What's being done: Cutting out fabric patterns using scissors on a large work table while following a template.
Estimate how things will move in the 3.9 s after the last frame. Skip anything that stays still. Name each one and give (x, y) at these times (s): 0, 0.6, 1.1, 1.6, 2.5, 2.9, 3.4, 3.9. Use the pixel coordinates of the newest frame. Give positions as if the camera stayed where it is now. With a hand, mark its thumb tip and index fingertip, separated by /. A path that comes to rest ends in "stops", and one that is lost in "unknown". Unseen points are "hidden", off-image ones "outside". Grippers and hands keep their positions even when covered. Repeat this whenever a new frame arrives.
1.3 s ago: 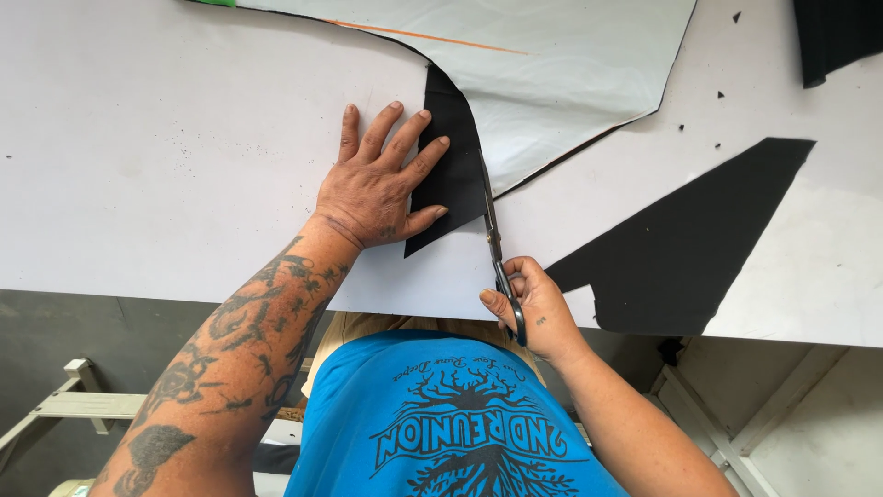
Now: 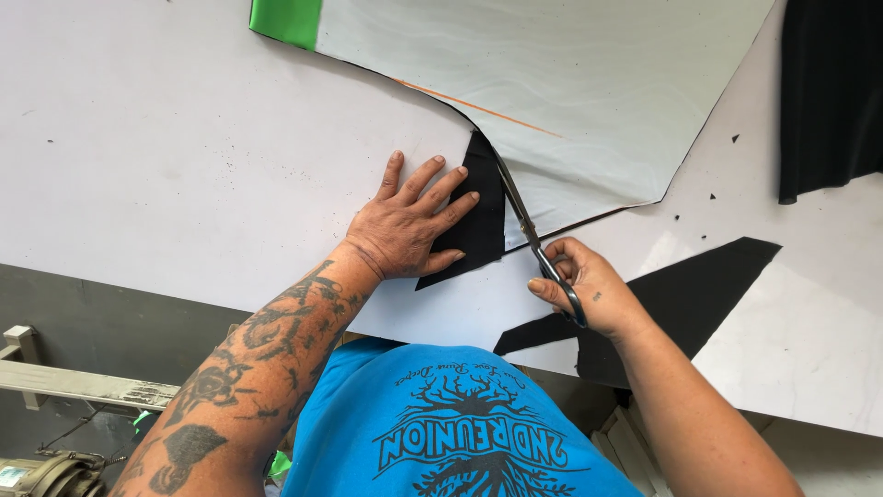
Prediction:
black-handled scissors: (531, 235) (539, 195) (682, 281) (821, 363) stops
small triangular black fabric scrap: (477, 218) (474, 192) (467, 211) (511, 351) (500, 248) (489, 263) (510, 257) (568, 205)
pale grey template with green edge: (552, 83) (552, 83) (552, 83) (552, 83) (552, 83) outside outside outside
left hand: (457, 255)/(477, 195) (457, 253)/(475, 188) (460, 230)/(460, 206) (505, 368)/(509, 342) (460, 318)/(471, 277) outside outside outside
right hand: (528, 285)/(541, 262) (540, 257)/(566, 230) unknown

